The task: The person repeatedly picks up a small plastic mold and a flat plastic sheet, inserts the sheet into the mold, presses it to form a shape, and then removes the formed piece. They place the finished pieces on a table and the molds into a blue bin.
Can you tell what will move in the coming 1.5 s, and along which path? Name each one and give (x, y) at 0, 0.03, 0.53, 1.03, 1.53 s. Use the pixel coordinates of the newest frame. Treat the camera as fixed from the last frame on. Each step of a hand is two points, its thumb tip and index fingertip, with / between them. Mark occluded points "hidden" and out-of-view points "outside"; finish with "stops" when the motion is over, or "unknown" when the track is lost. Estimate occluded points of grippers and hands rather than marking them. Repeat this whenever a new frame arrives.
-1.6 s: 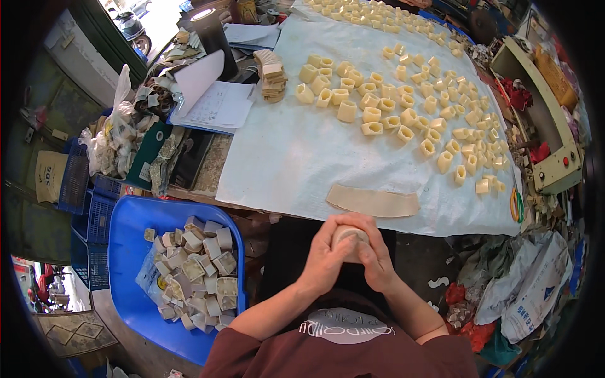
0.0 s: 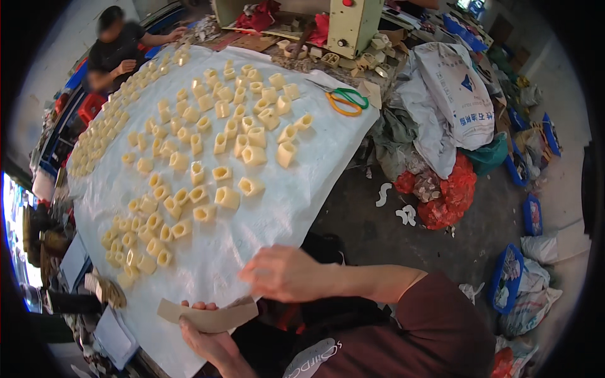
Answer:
curved beige sheet strip: (208, 319) (207, 312) (215, 222) (194, 187) (211, 340)
left hand: (183, 317)/(186, 300) (182, 311)/(186, 295) (188, 223)/(204, 219) (183, 203)/(200, 198) (204, 340)/(205, 328)
right hand: (260, 296)/(246, 281) (268, 273)/(256, 259) (385, 119)/(388, 105) (467, 163)/(475, 155) (374, 82)/(372, 77)

